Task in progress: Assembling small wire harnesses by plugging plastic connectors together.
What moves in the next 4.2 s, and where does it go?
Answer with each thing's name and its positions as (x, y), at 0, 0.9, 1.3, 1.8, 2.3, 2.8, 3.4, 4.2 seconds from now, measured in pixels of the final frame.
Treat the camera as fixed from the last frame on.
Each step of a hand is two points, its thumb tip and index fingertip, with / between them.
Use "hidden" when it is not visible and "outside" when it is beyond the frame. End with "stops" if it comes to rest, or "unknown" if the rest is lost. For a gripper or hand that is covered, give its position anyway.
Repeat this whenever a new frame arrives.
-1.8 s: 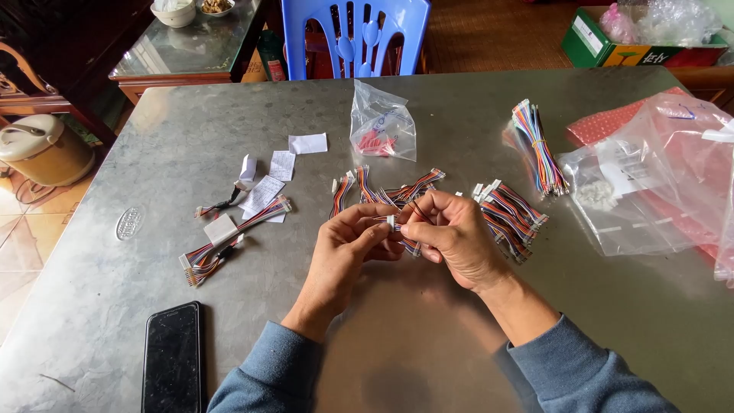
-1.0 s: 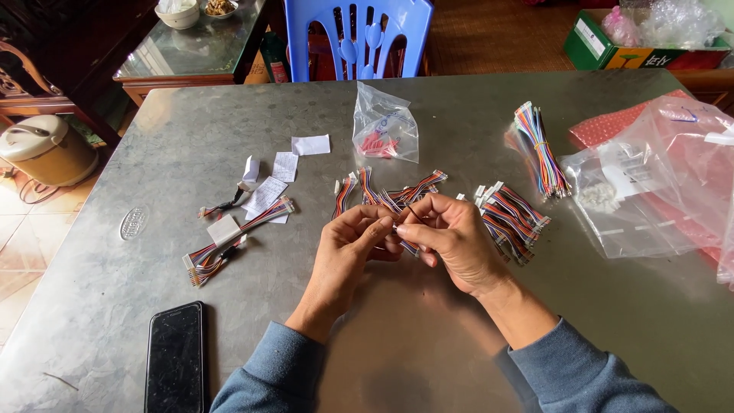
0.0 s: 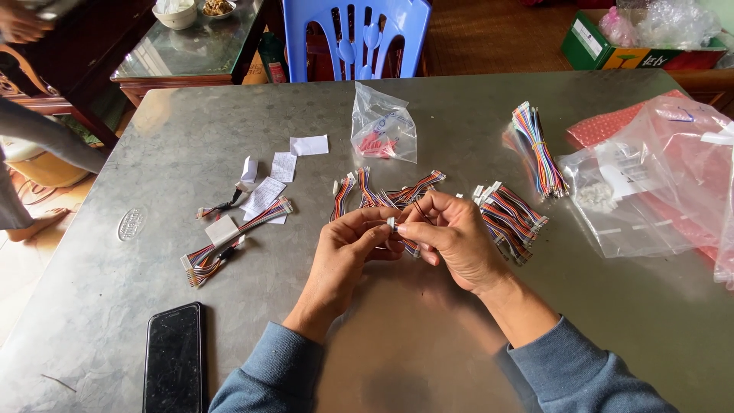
multicolored wire harness: (408, 227) (406, 228) (407, 225) (407, 226) (407, 225) (405, 225) (405, 226) (479, 207)
left hand: (389, 228)/(397, 214) (387, 219)/(393, 220) (389, 223)/(398, 214) (388, 224)/(397, 213) (388, 225)/(397, 214) (389, 225)/(396, 215) (391, 225)/(396, 215) (348, 218)/(354, 195)
right hand: (401, 233)/(409, 230) (392, 230)/(398, 227) (404, 230)/(410, 229) (401, 228)/(407, 225) (396, 224)/(402, 219) (404, 228)/(410, 229) (403, 232)/(410, 233) (473, 198)/(476, 196)

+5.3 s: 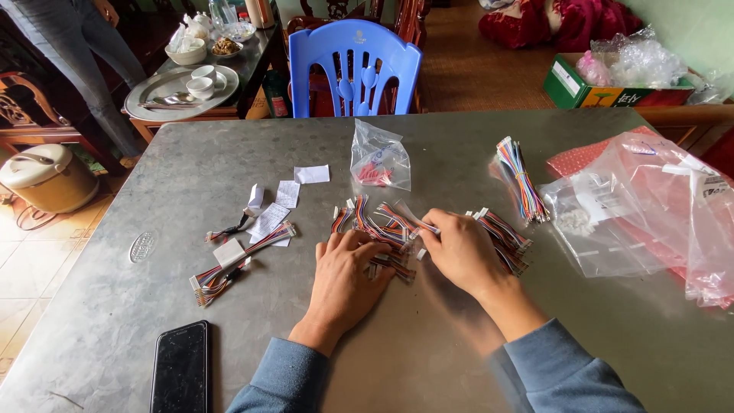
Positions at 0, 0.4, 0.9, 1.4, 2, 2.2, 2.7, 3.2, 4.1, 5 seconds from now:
multicolored wire harness: (407, 219) (405, 213) (422, 233) (410, 225) (427, 219) (424, 221) (426, 221) (409, 235) (398, 241) (410, 236)
left hand: (392, 273)/(390, 255) (389, 258)/(389, 245) (395, 254)/(394, 240) (396, 251)/(403, 259) (379, 276)/(371, 269) (385, 274)/(377, 266) (386, 279)/(383, 267) (388, 247)/(385, 245) (383, 241)/(387, 248) (386, 252)/(389, 242)
right hand: (423, 233)/(424, 234) (405, 228)/(403, 236) (391, 240)/(398, 243) (390, 234)/(391, 232) (414, 226)/(416, 229) (410, 234)/(413, 233) (411, 233)/(412, 230) (402, 232)/(395, 238) (396, 238)/(391, 246) (408, 247)/(409, 243)

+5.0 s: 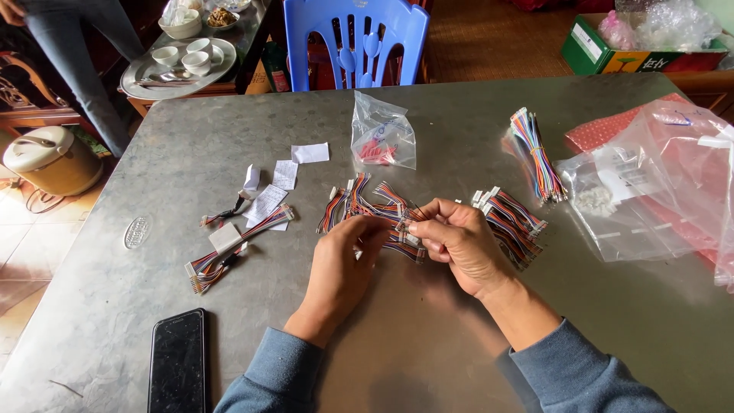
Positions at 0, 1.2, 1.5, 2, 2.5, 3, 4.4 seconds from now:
multicolored wire harness: (413, 220) (402, 232) (401, 227) (411, 224) stops
right hand: (412, 230)/(413, 226) (390, 249)/(393, 243) (395, 235)/(398, 235) (400, 235)/(404, 231) (404, 238)/(411, 236) stops

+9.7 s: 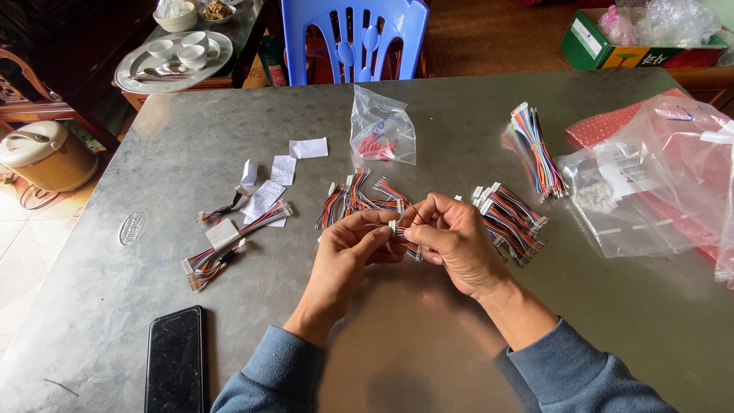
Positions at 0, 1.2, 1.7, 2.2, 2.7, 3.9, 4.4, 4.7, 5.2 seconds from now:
multicolored wire harness: (408, 227) (409, 228) (409, 230) (408, 230) (408, 232) (408, 227) (476, 209) hidden hidden
small white plastic connector: (393, 228) (393, 228) (395, 228) (394, 230) (395, 230) (396, 225) (457, 203) stops
left hand: (390, 228)/(397, 218) (392, 231)/(400, 216) (392, 231)/(400, 216) (394, 231)/(401, 219) (394, 233)/(402, 220) (390, 236)/(398, 212) (366, 212)/(364, 245) (373, 233)/(371, 234) (381, 245)/(380, 235)
right hand: (403, 235)/(415, 233) (404, 232)/(416, 231) (405, 236)/(417, 235) (402, 236)/(411, 234) (408, 230)/(418, 234) (401, 236)/(411, 228) (469, 195)/(468, 193) (406, 224)/(390, 205) (403, 232)/(399, 202)

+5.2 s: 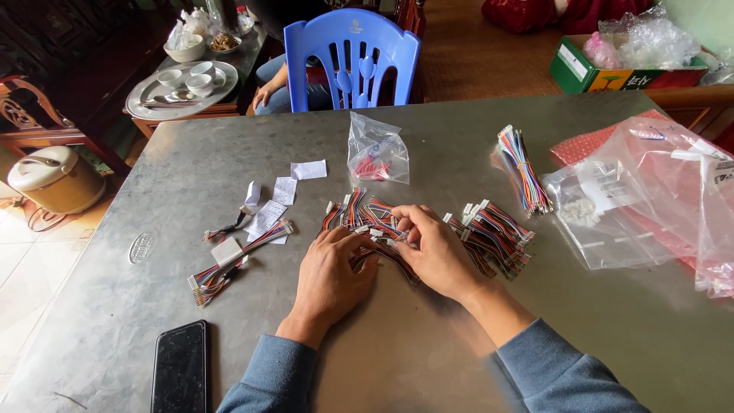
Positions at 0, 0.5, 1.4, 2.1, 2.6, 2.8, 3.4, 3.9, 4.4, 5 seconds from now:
multicolored wire harness: (388, 236) (389, 241) (405, 223) (400, 235) (412, 216) (429, 212) (407, 225) (397, 235) (405, 230) (400, 234)
left hand: (376, 260)/(375, 251) (378, 261)/(380, 253) (392, 255)/(389, 245) (377, 241)/(386, 245) (379, 254)/(384, 245) (379, 265)/(377, 259) (377, 246)/(379, 236) (375, 234)/(380, 230) (381, 239)/(377, 231) (375, 237)/(378, 223)
right hand: (398, 247)/(393, 219) (393, 251)/(392, 239) (387, 238)/(398, 240) (391, 236)/(395, 235) (402, 217)/(399, 220) (418, 213)/(419, 214) (395, 233)/(399, 233) (384, 243)/(392, 247) (391, 237)/(396, 234) (386, 244)/(390, 241)

